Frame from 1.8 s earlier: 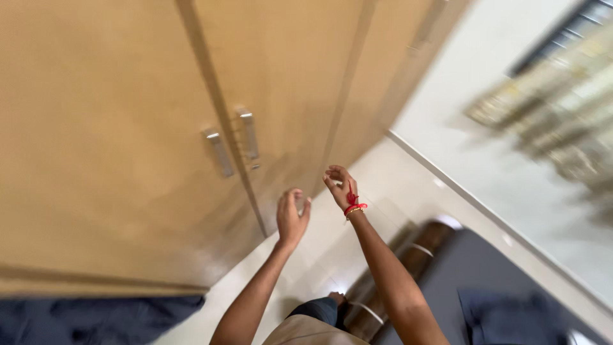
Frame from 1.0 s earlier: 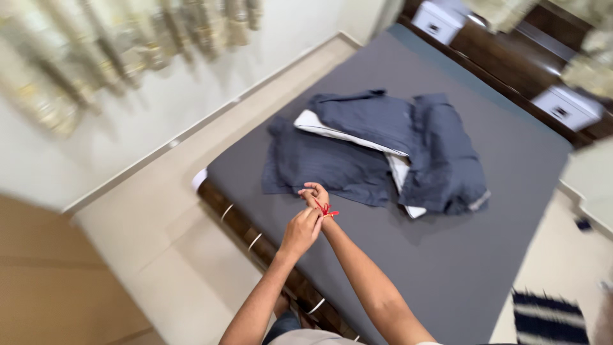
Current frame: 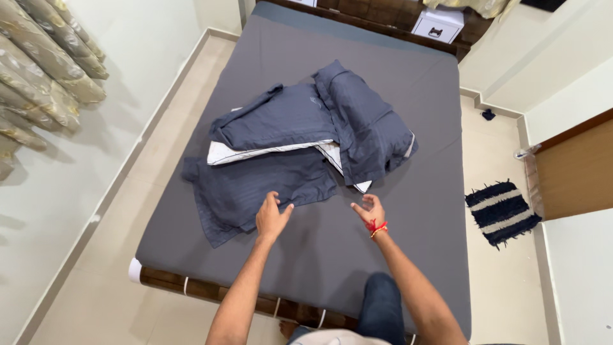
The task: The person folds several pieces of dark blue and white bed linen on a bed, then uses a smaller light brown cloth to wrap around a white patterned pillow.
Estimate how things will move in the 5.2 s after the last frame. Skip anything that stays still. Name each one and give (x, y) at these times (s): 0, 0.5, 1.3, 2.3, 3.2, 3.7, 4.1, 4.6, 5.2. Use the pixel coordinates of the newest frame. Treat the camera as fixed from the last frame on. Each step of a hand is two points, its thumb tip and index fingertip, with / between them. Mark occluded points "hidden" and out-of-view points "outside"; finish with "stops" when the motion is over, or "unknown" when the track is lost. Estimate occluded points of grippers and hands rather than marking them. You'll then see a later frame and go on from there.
white pillow with dark blue logo cover: (276, 123) (276, 123) (270, 107) (279, 37) stops
pillow draped in dark blue cover: (366, 127) (366, 127) (366, 90) (372, 92) (393, 55) (404, 22) (404, 43) stops
white piped pillow with dark blue cover: (335, 161) (335, 161) (335, 161) (335, 161) (335, 161) (325, 133) (328, 131) (327, 123) (334, 105)
left hand: (291, 207)/(275, 193) (309, 152)/(292, 131) (278, 127)/(284, 106) outside (294, 110)/(284, 107) (315, 121)/(295, 129) (335, 114)/(308, 122) (331, 75)/(315, 68) (322, 57)/(310, 52)
right hand: (350, 201)/(363, 192) (361, 145)/(377, 123) (367, 124)/(369, 104) (386, 108)/(390, 102) (419, 64)/(421, 63) (385, 75)/(395, 63) (350, 106)/(361, 101) (359, 99)/(359, 104) (372, 80)/(375, 86)

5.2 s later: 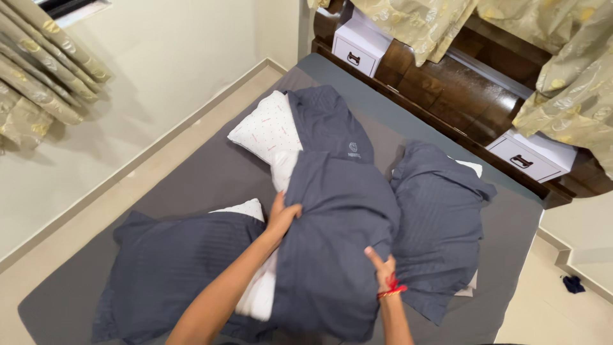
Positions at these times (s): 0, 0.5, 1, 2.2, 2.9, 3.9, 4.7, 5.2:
white pillow with dark blue logo cover: (299, 123) (299, 123) (299, 123) (298, 119) (298, 119) (299, 146) stops
white piped pillow with dark blue cover: (326, 240) (393, 195) stops
white patterned pillow: (235, 216) (235, 216) (226, 221) (261, 169) (259, 175) (248, 210) outside outside
dark blue striped pillowcase: (177, 273) (177, 273) (194, 279) (217, 191) (216, 189) (219, 197) (212, 344) outside
left hand: (298, 208)/(293, 190) (265, 209)/(258, 196) (191, 291)/(176, 321) (250, 202)/(239, 178) (241, 208)/(240, 187) (253, 253)/(246, 217) (236, 322)/(241, 314) (257, 310)/(259, 304)
right hand: (368, 248)/(379, 247) (362, 207)/(377, 201) (247, 250)/(272, 233) (294, 180)/(303, 161) (289, 188)/(302, 172) (276, 204)/(288, 209) (300, 302)/(306, 292) (276, 315)/(285, 300)

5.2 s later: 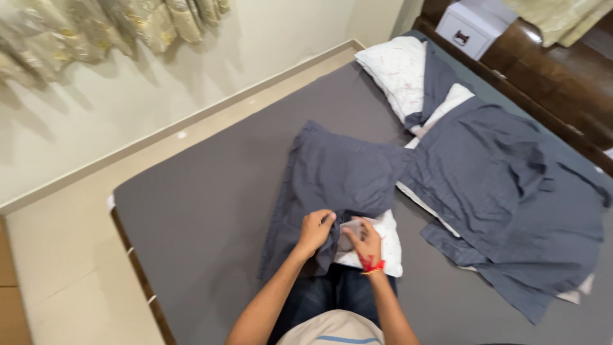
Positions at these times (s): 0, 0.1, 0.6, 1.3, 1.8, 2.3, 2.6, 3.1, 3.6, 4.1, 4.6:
dark blue striped pillowcase: (330, 187) (333, 182) (224, 210) (215, 210) stops
light brown cloth cover: (351, 235) (359, 230) (331, 202) (327, 184) (326, 183) (322, 190) (316, 217) (322, 197) (275, 180) (290, 174) (298, 178)
left hand: (334, 213)/(333, 212) (317, 201)/(319, 203) (140, 215)/(130, 219) (269, 194)/(263, 182) (291, 226)/(289, 219) (281, 218)/(270, 215) (243, 255)/(253, 247) (284, 224)/(270, 206) (230, 160)/(242, 137) (202, 130)/(184, 116) (305, 198)/(308, 188)
right hand: (344, 230)/(352, 221) (354, 229)/(357, 228) (413, 206)/(415, 207) (401, 200)/(409, 193) (351, 231)/(355, 221) (354, 242)/(353, 241) (359, 290)/(351, 276) (296, 232)/(290, 211) (340, 212)/(349, 191) (378, 204)/(383, 203) (328, 212)/(326, 192)

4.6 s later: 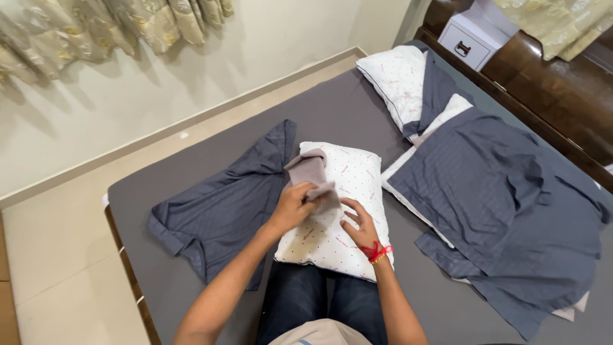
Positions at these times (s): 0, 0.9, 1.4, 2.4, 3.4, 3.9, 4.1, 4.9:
white patterned pillow: (337, 213) (337, 213) (337, 213) (337, 213) (337, 213) (337, 213) (337, 213) (331, 240)
light brown cloth cover: (312, 184) (294, 205) (289, 195) (343, 85) (334, 201) (351, 152) (348, 158) (332, 162)
left hand: (318, 204)/(322, 195) (288, 242)/(283, 230) (281, 209)/(279, 208) (281, 44)/(287, 25) (280, 257)/(280, 241) (284, 147)/(283, 136) (298, 181)/(296, 172) (306, 190)/(301, 186)
right hand: (341, 221)/(340, 200) (313, 246)/(305, 232) (315, 206)/(321, 204) (428, 75)/(436, 71) (393, 268)/(393, 268) (432, 162)/(437, 162) (410, 180)/(417, 177) (318, 208)/(332, 197)

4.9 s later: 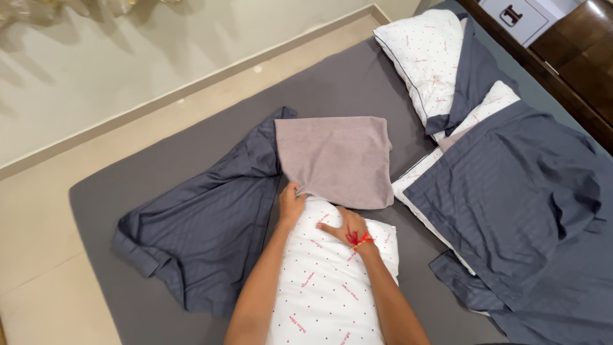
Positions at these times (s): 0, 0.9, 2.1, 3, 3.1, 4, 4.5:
white patterned pillow: (330, 276) (324, 290) (338, 290) (331, 302) stops
light brown cloth cover: (337, 161) (332, 167) (339, 175) (345, 183) (340, 183) (336, 192) (336, 185)
left hand: (305, 193)/(298, 188) (312, 206)/(302, 203) (370, 245)/(359, 217) (351, 224)/(354, 223) (359, 231)/(362, 231) (340, 234)/(339, 230) (286, 215)/(282, 214)
right hand: (317, 227)/(335, 208) (338, 219)/(339, 213) (385, 227)/(389, 221) (392, 248)/(410, 237) (386, 243)/(402, 233) (371, 255)/(376, 239) (356, 243)/(370, 237)

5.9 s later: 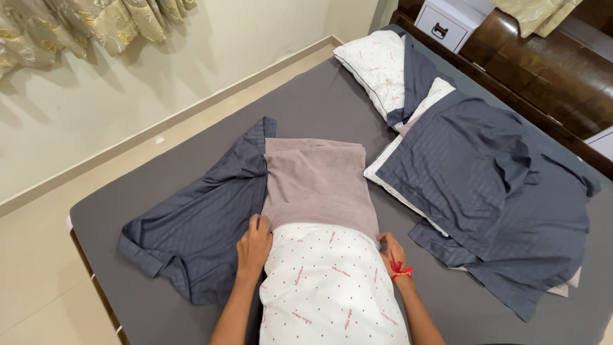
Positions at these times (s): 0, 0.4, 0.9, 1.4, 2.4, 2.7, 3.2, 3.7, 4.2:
white patterned pillow: (328, 286) (328, 286) (328, 286) (325, 280) (327, 291) (330, 292) (329, 306) stops
left hand: (268, 230)/(264, 217) (271, 235)/(263, 228) (269, 249)/(262, 237) (277, 207)/(279, 203) (274, 223)/(267, 219) (281, 228)/(276, 220) (282, 237)/(284, 227) (291, 232)/(290, 223) (286, 239)/(286, 233)
right hand: (375, 247)/(381, 237) (387, 247)/(397, 240) (383, 260)/(389, 249) (372, 225)/(375, 220) (376, 236)/(377, 226) (375, 241)/(375, 231) (388, 255)/(381, 241) (353, 239)/(354, 237) (370, 241)/(373, 237)

